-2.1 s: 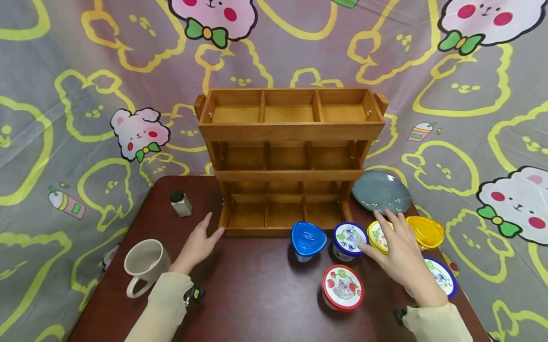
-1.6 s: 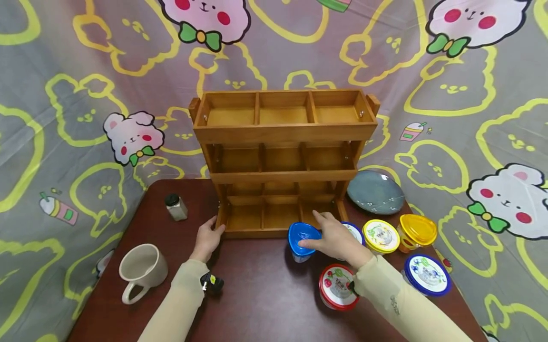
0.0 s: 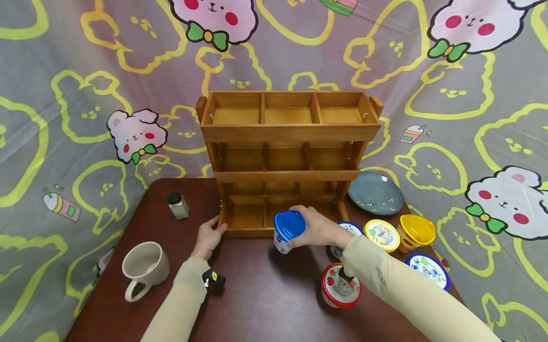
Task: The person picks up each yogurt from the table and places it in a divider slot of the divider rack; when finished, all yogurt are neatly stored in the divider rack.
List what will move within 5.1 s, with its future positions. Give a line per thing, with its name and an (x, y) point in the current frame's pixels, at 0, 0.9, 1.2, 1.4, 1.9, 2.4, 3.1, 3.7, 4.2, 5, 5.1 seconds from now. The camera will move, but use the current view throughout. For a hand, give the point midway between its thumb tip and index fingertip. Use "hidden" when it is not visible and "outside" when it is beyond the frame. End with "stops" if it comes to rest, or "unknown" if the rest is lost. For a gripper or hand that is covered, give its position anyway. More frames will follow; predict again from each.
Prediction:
yogurt cup with blue triangular lid: (289, 230) (243, 205) (238, 205) (239, 204) (238, 207) (240, 206) stops
right hand: (288, 227) (242, 202) (239, 202) (239, 201) (237, 203) (239, 202) (300, 213) (360, 276) (353, 288) (345, 287) (345, 288)

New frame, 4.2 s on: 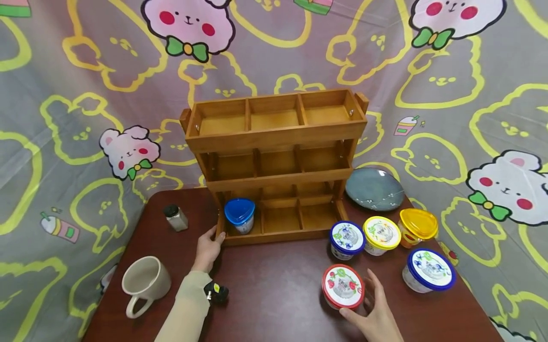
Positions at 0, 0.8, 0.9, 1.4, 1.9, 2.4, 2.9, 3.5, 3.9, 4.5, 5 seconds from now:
yogurt cup with red-rimmed lid: (342, 288) (343, 288) (342, 287) (342, 286) (338, 284) (328, 273) (311, 237) (293, 217) (286, 211) (283, 209) (281, 209)
right hand: (354, 289) (347, 288) (347, 289) (344, 286) (341, 284) (331, 271) (314, 237) (297, 214) (289, 209) (285, 208) (284, 209)

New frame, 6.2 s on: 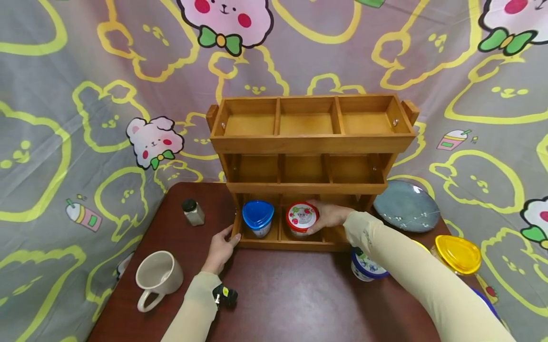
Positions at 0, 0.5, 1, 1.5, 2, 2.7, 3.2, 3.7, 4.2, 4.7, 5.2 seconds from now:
yogurt cup with navy-rimmed lid: (367, 266) (367, 266) (367, 266) (367, 266) (367, 266) (368, 265) (364, 266) (365, 262) (366, 237) (354, 226) (348, 223)
right hand: (305, 218) (319, 214) (359, 243) (383, 272) (382, 260) (370, 260) (362, 261) (364, 255) (367, 231) (356, 220) (350, 218)

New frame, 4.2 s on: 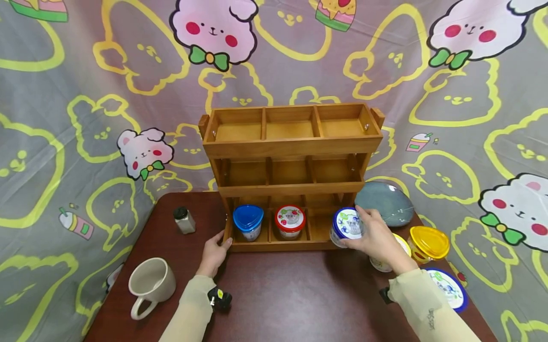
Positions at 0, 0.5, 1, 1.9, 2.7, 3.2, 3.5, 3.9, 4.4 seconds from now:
yogurt cup with navy-rimmed lid: (347, 226) (337, 220) (332, 219) stops
right hand: (349, 225) (339, 216) (334, 216) (329, 219) (330, 219) (346, 214) (370, 218) (398, 237) (399, 250)

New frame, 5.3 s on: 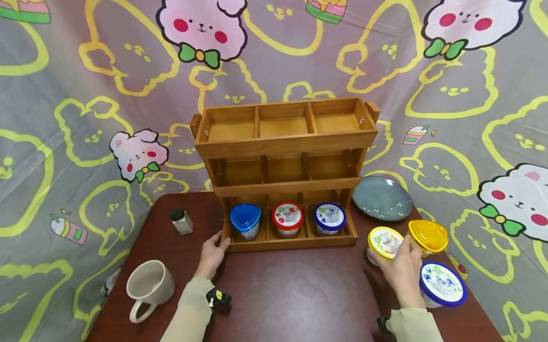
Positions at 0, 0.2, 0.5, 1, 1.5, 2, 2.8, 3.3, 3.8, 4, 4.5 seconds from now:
yogurt cup with round yellow-rimmed lid: (384, 245) (380, 245) (378, 245) (377, 247) (378, 250) (366, 254) (320, 255) (307, 155) (232, 89) (226, 99) (233, 111)
right hand: (392, 245) (389, 245) (383, 248) (381, 248) (381, 252) (368, 254) (322, 257) (305, 160) (231, 85) (224, 94) (231, 107)

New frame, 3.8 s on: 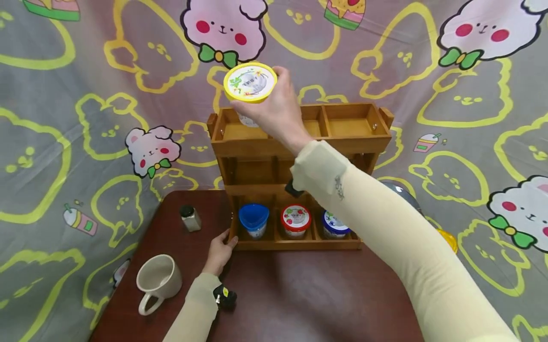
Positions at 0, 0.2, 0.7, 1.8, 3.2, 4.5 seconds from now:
yogurt cup with round yellow-rimmed lid: (250, 89) (243, 99) (248, 111) (247, 114) (244, 118) (244, 118)
right hand: (252, 85) (244, 94) (248, 107) (250, 114) (449, 209) (456, 293)

